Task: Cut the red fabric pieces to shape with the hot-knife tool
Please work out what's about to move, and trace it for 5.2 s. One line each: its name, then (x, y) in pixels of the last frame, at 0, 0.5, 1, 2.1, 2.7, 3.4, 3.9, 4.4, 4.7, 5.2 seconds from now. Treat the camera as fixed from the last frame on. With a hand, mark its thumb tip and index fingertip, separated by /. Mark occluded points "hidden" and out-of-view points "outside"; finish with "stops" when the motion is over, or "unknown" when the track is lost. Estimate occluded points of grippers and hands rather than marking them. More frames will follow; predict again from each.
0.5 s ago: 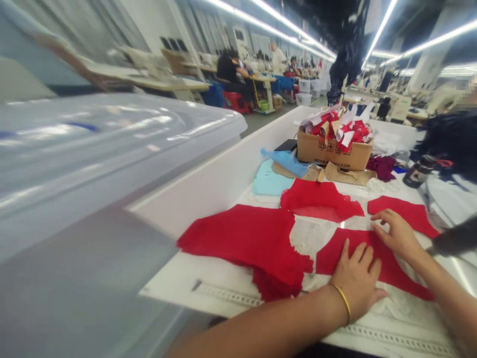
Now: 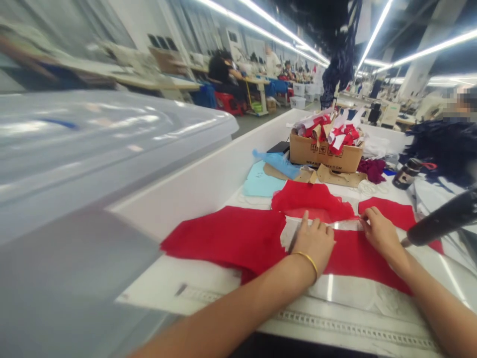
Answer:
black hot-knife tool: (446, 219) (446, 219) (446, 219) (431, 205) outside outside outside outside outside outside
left hand: (332, 238)/(330, 232) (342, 226)/(336, 222) (327, 245)/(325, 252) (397, 322)/(400, 294) (426, 354)/(422, 302) (428, 357)/(421, 304) (429, 356)/(422, 305) (417, 345)/(412, 298) (418, 304)/(421, 290) (424, 282)/(422, 291)
right hand: (363, 219)/(361, 221) (387, 239)/(386, 245) (418, 274)/(415, 282) (412, 228)/(431, 210) (450, 242)/(459, 238) (453, 242)/(463, 242) (451, 244)/(464, 247) (447, 231)/(457, 227) (451, 235)/(461, 232) (459, 241)/(470, 251)

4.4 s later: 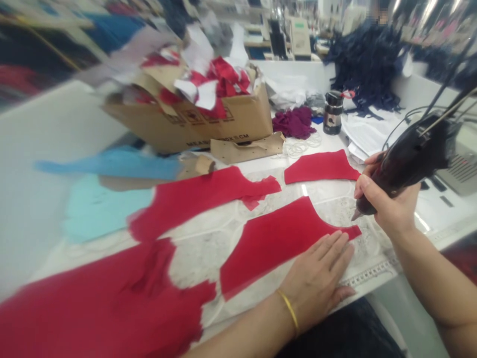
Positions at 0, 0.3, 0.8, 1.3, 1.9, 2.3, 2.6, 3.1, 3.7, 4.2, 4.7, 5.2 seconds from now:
black hot-knife tool: (406, 162) (414, 162) (430, 166) (399, 152) (399, 152) (399, 152) (399, 152) (399, 152) (399, 152) (399, 152) (404, 152) (421, 152)
left hand: (357, 290)/(351, 248) (356, 252)/(359, 235) (357, 230)/(359, 238) (354, 238)/(360, 233) (353, 238)/(359, 237) (354, 239)/(358, 232) (355, 235)/(357, 231) (353, 233)/(357, 236) (351, 234)/(354, 241) (349, 230)/(355, 233) (351, 251)/(363, 242) (352, 257)/(368, 246)
right hand: (357, 176)/(368, 165) (363, 177)/(373, 169) (373, 181)/(385, 187) (382, 218)/(384, 204) (361, 231)/(362, 237) (363, 228)/(362, 226) (366, 230)/(361, 222) (362, 234)/(359, 229) (359, 234)/(358, 225) (366, 227)/(364, 218) (372, 211)/(391, 173) (362, 188)/(373, 179)

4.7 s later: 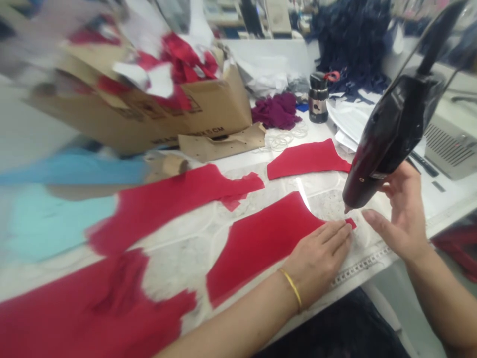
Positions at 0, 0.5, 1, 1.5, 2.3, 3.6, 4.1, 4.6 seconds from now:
black hot-knife tool: (391, 136) (409, 136) (422, 152) (423, 156) hidden (314, 124) hidden hidden
left hand: (340, 248)/(353, 236) (341, 253)/(358, 239) (352, 255)/(356, 237) (352, 256)/(357, 238) (350, 266)/(351, 242) (322, 261)/(307, 219) (282, 316)/(278, 275) (269, 336)/(247, 284)
right hand: (357, 206)/(378, 162) (344, 182)/(356, 170) (356, 179)/(371, 170) (358, 179)/(373, 182) unknown

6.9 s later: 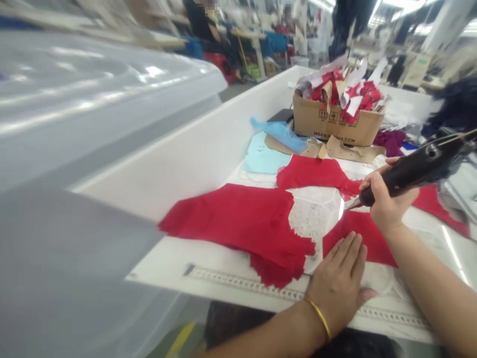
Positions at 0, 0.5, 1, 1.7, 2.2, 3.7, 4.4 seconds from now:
black hot-knife tool: (416, 168) (414, 172) (413, 178) (417, 188) (445, 175) outside (441, 225)
left hand: (381, 291)/(364, 248) (378, 293)/(363, 250) (378, 293)/(363, 248) (376, 288)/(360, 247) (374, 286)/(359, 245) (371, 279)/(361, 243) (327, 266)/(347, 235)
right hand: (371, 172)/(385, 165) (367, 175)/(380, 168) (364, 183)/(376, 178) (356, 196)/(371, 189) (397, 175)/(410, 168) (428, 175)/(441, 173) (405, 212)/(428, 200)

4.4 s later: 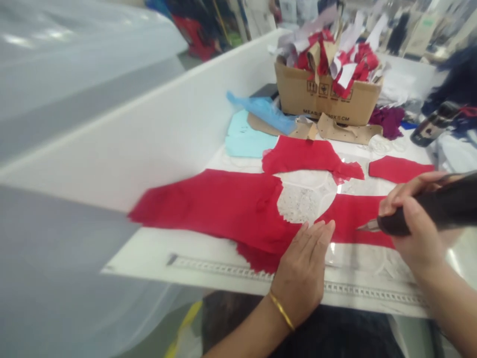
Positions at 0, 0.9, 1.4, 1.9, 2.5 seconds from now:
black hot-knife tool: (440, 207) (427, 223) (439, 226) (456, 227) outside
left hand: (317, 251)/(337, 219) (313, 253)/(334, 221) (312, 252)/(334, 222) (315, 251)/(339, 228) (346, 253)/(373, 230)
right hand: (400, 194)/(427, 179) (375, 215)/(398, 196) (394, 214)/(417, 198) (417, 214)/(440, 202) (454, 216)/outside

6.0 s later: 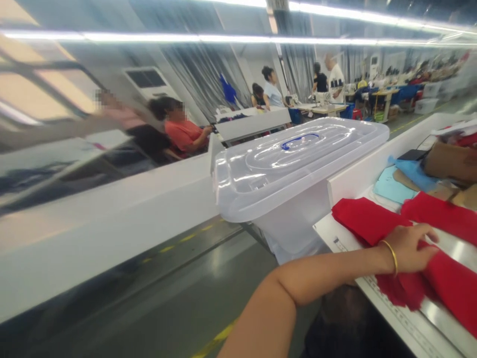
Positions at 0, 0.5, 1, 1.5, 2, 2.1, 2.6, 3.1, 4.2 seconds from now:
red fabric piece: (455, 285) (468, 295) (418, 246) (399, 218) (380, 227) (387, 217) stops
left hand: (436, 251)/(436, 245) (429, 234)/(435, 229) (399, 198)/(405, 195) (365, 186)/(375, 182) (346, 202)/(350, 208) (347, 201)/(349, 210) (428, 227)/(422, 233) outside outside

